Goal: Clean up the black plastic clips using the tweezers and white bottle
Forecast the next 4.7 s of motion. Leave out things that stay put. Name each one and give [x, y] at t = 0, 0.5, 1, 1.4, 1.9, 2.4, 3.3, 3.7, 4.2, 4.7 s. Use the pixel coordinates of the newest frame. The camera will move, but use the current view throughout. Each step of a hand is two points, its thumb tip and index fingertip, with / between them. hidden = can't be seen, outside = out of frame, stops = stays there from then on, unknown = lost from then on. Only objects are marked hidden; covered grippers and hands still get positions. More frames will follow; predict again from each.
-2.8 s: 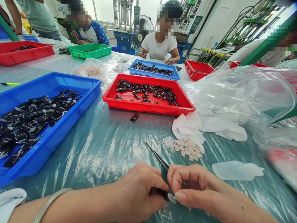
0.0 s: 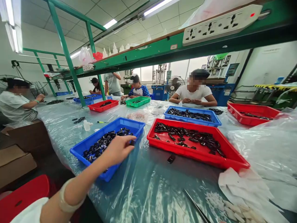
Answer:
black plastic clip: [171, 159] [171, 159] [185, 179] [205, 209] outside outside outside outside outside outside
left hand: [135, 148]/[138, 141] [144, 153]/[144, 147] [180, 160]/[176, 156] [217, 203]/[203, 199] [221, 220]/[208, 218] outside/[210, 221] outside outside outside outside

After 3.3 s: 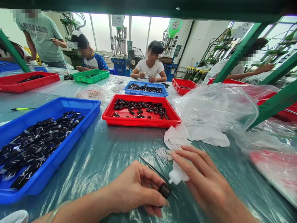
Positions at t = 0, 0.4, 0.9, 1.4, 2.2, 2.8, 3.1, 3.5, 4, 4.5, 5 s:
black plastic clip: [164, 191] [164, 192] [164, 193] [164, 193] [164, 195] [165, 199] [165, 200] [165, 199] [165, 201] [163, 190] [164, 195]
white squeeze bottle: [180, 172] [175, 177] [174, 177] [176, 180] [176, 183] [174, 183] [174, 183] [181, 178] [220, 173] [225, 172] [225, 172]
left hand: [171, 204]/[173, 200] [171, 207]/[171, 204] [169, 203]/[169, 201] [171, 208]/[170, 202] [169, 208]/[170, 205] [171, 214]/[170, 212] [170, 214]/[168, 213] [171, 215]/[173, 203] [171, 214]/[174, 201] [169, 204]/[169, 195] [169, 208]/[172, 200]
right hand: [190, 168]/[171, 156] [185, 179]/[168, 162] [184, 180]/[168, 163] [189, 180]/[169, 167] [189, 188]/[168, 173] [187, 189]/[167, 173] [187, 190]/[166, 174] [190, 173]/[174, 164] [209, 171]/[205, 166] unknown

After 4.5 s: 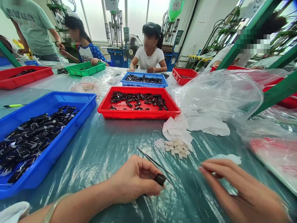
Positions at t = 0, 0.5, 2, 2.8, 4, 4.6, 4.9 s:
black plastic clip: [160, 180] [161, 184] [165, 176] [167, 184] [159, 178] [158, 181] [159, 178]
left hand: [165, 193]/[166, 184] [165, 196]/[169, 189] [167, 187]/[171, 198] [177, 195]/[190, 216] [174, 184]/[166, 182] [166, 192]/[159, 191] [165, 190]/[153, 191]

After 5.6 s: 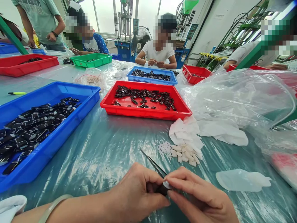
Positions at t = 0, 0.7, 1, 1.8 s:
small white plastic cap: [166, 185] [164, 185] [163, 184] [166, 175]
left hand: [168, 201]/[153, 202] [165, 198]/[151, 200] [166, 198]/[150, 200] [169, 181]/[166, 199]
right hand: [172, 195]/[165, 184] [170, 194]/[160, 183] [169, 193]/[160, 191] [172, 190]/[168, 174]

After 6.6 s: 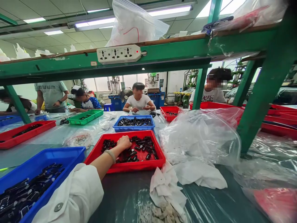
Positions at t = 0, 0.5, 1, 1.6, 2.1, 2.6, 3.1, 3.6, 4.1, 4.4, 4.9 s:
handful of black plastic clips: [128, 147] [118, 139] [111, 202] [106, 200] stops
left hand: [131, 142]/[128, 139] [124, 137]/[122, 136] [123, 189]/[120, 183] unknown

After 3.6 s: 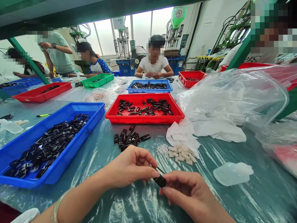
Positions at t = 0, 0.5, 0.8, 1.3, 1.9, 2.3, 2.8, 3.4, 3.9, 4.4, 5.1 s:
white squeeze bottle: [232, 173] [232, 173] [232, 173] [232, 173] [232, 173] [225, 167] [182, 173] [178, 177] [180, 180] [183, 183] [182, 186]
black plastic clip: [160, 180] [158, 183] [158, 183] [160, 181] [157, 167] [161, 176] [163, 186] [165, 190] [166, 192] stops
left hand: [161, 174]/[157, 170] [164, 166]/[160, 173] [166, 167]/[162, 174] [165, 166]/[157, 187] [168, 174]/[167, 177] [172, 186]/[171, 186] [173, 198]/[175, 199] [172, 202]/[174, 205] [173, 204]/[172, 211] [173, 206]/[171, 211] [173, 207]/[171, 213]
right hand: [161, 188]/[156, 188] [158, 200]/[160, 203] [158, 199]/[163, 202] [160, 193]/[165, 202] unknown

